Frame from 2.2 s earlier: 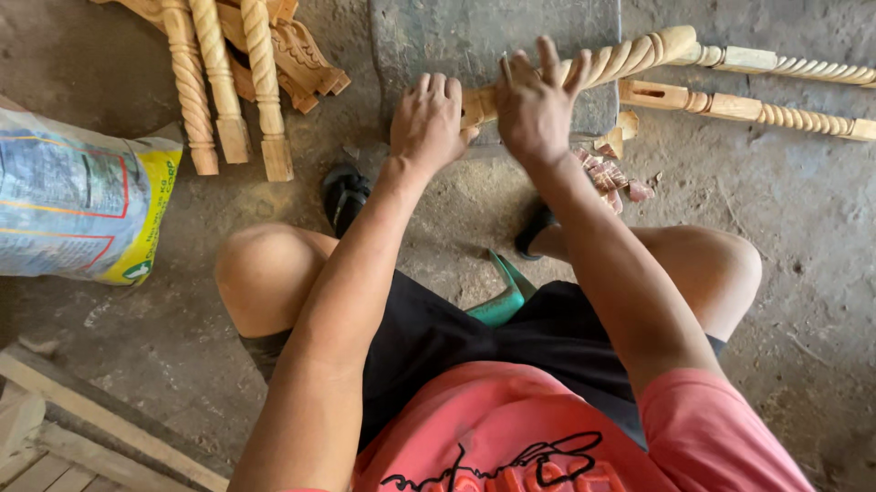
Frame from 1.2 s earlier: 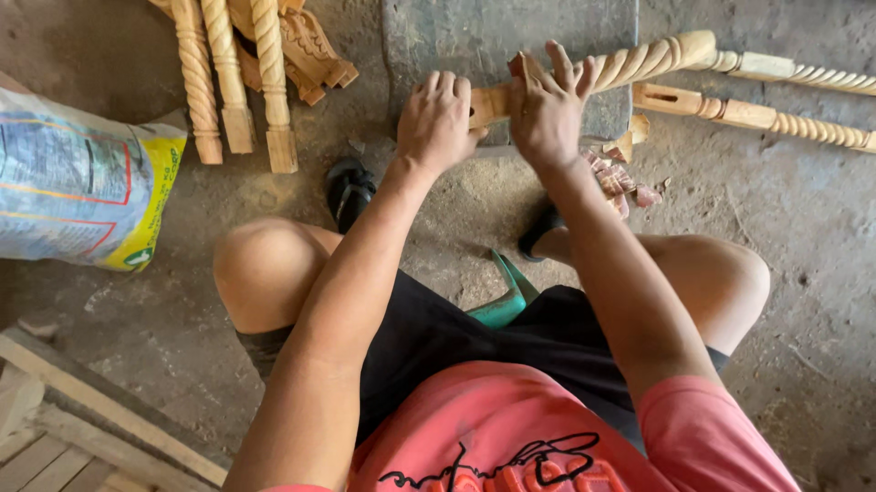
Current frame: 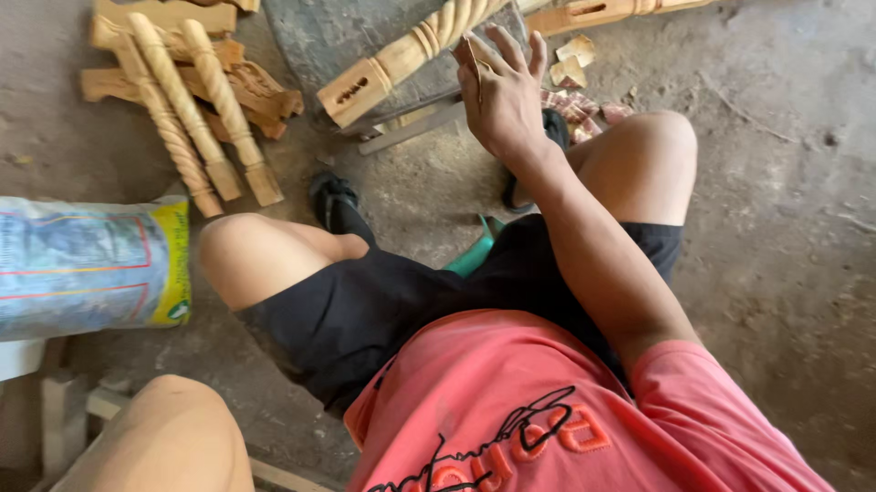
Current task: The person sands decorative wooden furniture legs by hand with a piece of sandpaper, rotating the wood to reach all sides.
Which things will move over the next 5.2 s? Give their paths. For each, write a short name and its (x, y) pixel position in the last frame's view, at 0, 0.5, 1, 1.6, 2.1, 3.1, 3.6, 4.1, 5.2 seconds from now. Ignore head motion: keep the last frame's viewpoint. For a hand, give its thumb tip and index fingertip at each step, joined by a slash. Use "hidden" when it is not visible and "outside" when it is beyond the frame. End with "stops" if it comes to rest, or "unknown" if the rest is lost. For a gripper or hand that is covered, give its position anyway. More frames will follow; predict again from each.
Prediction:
spiral-carved wooden furniture leg: (433, 33) (433, 33) (433, 33) (478, 19) (478, 32) (478, 32) (477, 23) (475, 31) (463, 39)
small folded worn sandpaper piece: (472, 57) (462, 68) (464, 87) (415, 56) (413, 59) (412, 65) (421, 63) (409, 67) (392, 69)
left hand: (350, 205)/(248, 116) (349, 296)/(183, 219) (417, 100)/(367, 46) (391, 86)/(373, 66) (396, 91)/(380, 69) (409, 104)/(381, 72) (417, 113)/(378, 73) (392, 85)/(381, 76) (392, 115)/(377, 91)
right hand: (469, 68)/(464, 52) (463, 79)/(457, 69) (460, 98)/(452, 85) (423, 66)/(425, 44) (444, 48)/(433, 7) (415, 80)/(399, 46) (423, 76)/(410, 56) (415, 80)/(411, 59) (397, 91)/(390, 61)

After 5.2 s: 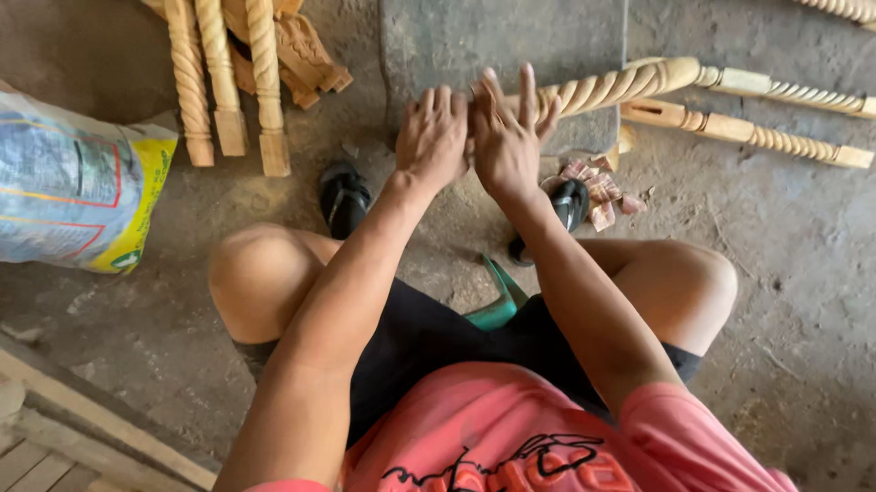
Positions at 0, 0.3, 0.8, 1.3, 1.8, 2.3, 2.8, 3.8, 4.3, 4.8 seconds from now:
spiral-carved wooden furniture leg: (569, 97) (570, 85) (561, 95) (566, 99) (533, 127) (490, 148) (527, 120) (531, 125) (522, 128) (523, 130)
small folded worn sandpaper piece: (485, 96) (511, 73) (487, 98) (530, 105) (765, 217) (567, 260) hidden hidden hidden hidden
red sandpaper scrap: hidden hidden hidden hidden hidden (526, 184) (526, 184) (526, 184) (553, 210) (547, 215)
left hand: (460, 134)/(454, 106) (451, 117)/(455, 100) (453, 125)/(455, 107) (470, 141)/(455, 105) (463, 168)/(454, 112) (552, 157)/(563, 114) (567, 131)/(578, 92) (570, 134)/(579, 94) (560, 135)/(569, 97) (560, 137)/(568, 98)
right hand: (484, 119)/(484, 85) (522, 91)/(502, 75) (492, 115)/(489, 127) (524, 111)/(520, 96) (775, 236)/(741, 221) (581, 243)/(573, 252) (522, 200)/(553, 190) (537, 192)/(540, 179) (553, 220)/(558, 220) (549, 218)/(556, 213)

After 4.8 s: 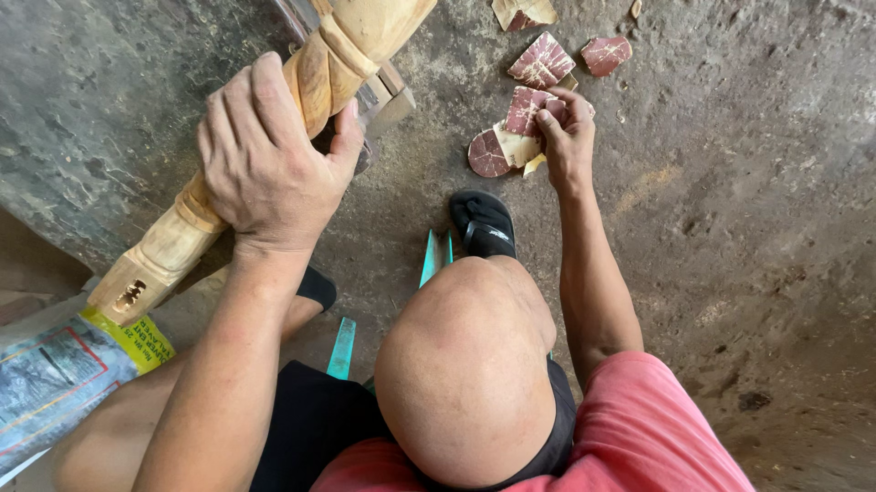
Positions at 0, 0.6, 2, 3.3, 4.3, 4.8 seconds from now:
spiral-carved wooden furniture leg: (263, 153) (254, 154) (259, 156) outside stops
cracked red sandpaper sheet: (542, 61) (542, 61) (532, 45) (409, 461) outside (344, 483)
red sandpaper scrap: (532, 111) (560, 94) (588, 99) hidden hidden hidden
left hand: (333, 110)/(264, 61) (327, 114)/(257, 64) (331, 109)/(258, 65) outside/(385, 435) outside outside/(322, 471)
right hand: (539, 111)/(549, 97) (572, 94)/(575, 95) (519, 59)/(524, 66) (449, 452)/(456, 416) outside (351, 487)/(308, 463)

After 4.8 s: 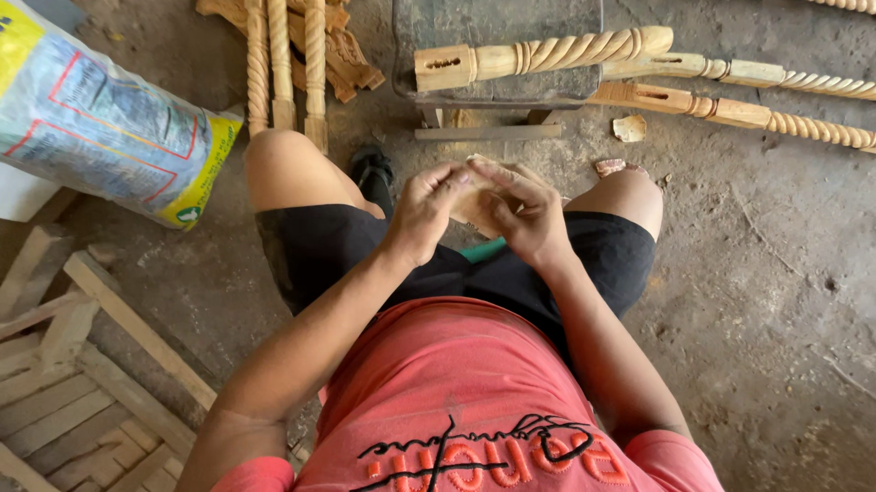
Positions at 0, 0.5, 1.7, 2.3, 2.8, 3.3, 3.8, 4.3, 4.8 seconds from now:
spiral-carved wooden furniture leg: (543, 55) (543, 55) (538, 41) (538, 44) (535, 52) (529, 53) (535, 55) (536, 65) (527, 41)
cracked red sandpaper sheet: (476, 202) (462, 159) (511, 42) (518, 70) (485, 56) (479, 87) (475, 55) (478, 61) (499, 21)
left hand: (468, 179)/(481, 178) (467, 152)/(474, 142) (492, 102)/(460, 68) (499, 93)/(463, 47) (490, 107)/(463, 70) (482, 89)/(466, 65) (479, 105)/(461, 65) (474, 73)/(462, 76) (481, 92)/(465, 65)
right hand: (482, 205)/(476, 169) (453, 184)/(456, 132) (514, 55)/(514, 56) (516, 85)/(520, 66) (484, 57)/(493, 70) (473, 89)/(478, 98) (470, 57)/(469, 57) (475, 61)/(478, 66) (496, 24)/(499, 33)

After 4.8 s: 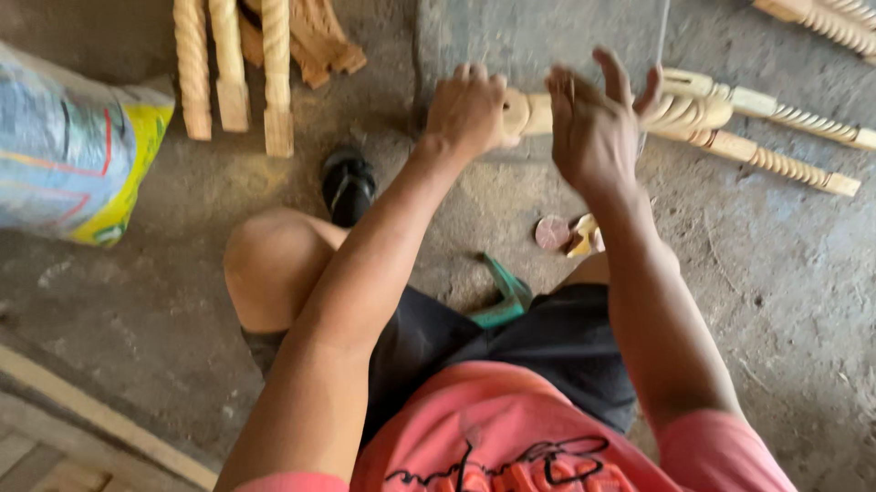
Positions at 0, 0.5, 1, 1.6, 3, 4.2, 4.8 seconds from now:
spiral-carved wooden furniture leg: (589, 112) (590, 99) (597, 101) (588, 98) (580, 89) (596, 67) (564, 35)
cracked red sandpaper sheet: (563, 85) (527, 90) (560, 82) (556, 98) (598, 148) (518, 57) (542, 230)
left hand: (504, 134)/(488, 98) (510, 110)/(478, 120) (509, 142)/(480, 102) (508, 135)/(485, 96) (508, 128)/(481, 87) (492, 90)/(488, 76) (545, 219)/(508, 176)
right hand: (565, 94)/(554, 91) (530, 111)/(525, 80) (564, 95)/(561, 73) (549, 119)/(552, 86) (580, 149)/(570, 121) (523, 73)/(518, 37) (560, 214)/(559, 225)

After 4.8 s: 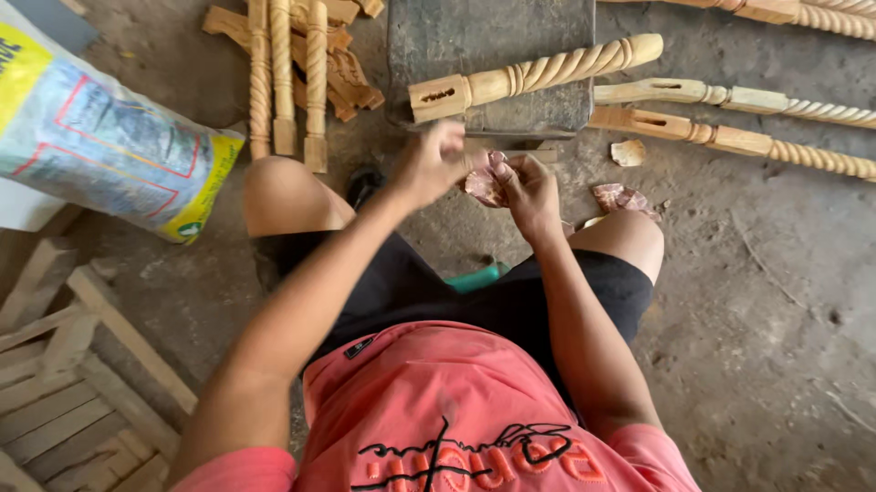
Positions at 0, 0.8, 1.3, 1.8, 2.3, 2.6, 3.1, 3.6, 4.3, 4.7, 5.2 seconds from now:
spiral-carved wooden furniture leg: (537, 75) (537, 75) (537, 75) (537, 75) (575, 77) (595, 79) (605, 89) (610, 89) (608, 96) (604, 99) (606, 103)
cracked red sandpaper sheet: (487, 182) (485, 208) (470, 185) (474, 156) (490, 74) (481, 48) (494, 75) (489, 60) (476, 58) (485, 81) (474, 61)
left hand: (477, 159)/(456, 137) (475, 204)/(477, 192) (473, 191)/(464, 186) (461, 160)/(454, 160) unknown
right hand: (498, 164)/(505, 180) (484, 193)/(485, 192) (470, 173)/(471, 177) (472, 139)/(466, 144) (487, 71)/(496, 80) (484, 50)/(491, 56) (487, 60)/(493, 69) (490, 59)/(494, 71) (476, 62)/(484, 68) (477, 75)/(487, 91) (476, 59)/(484, 70)

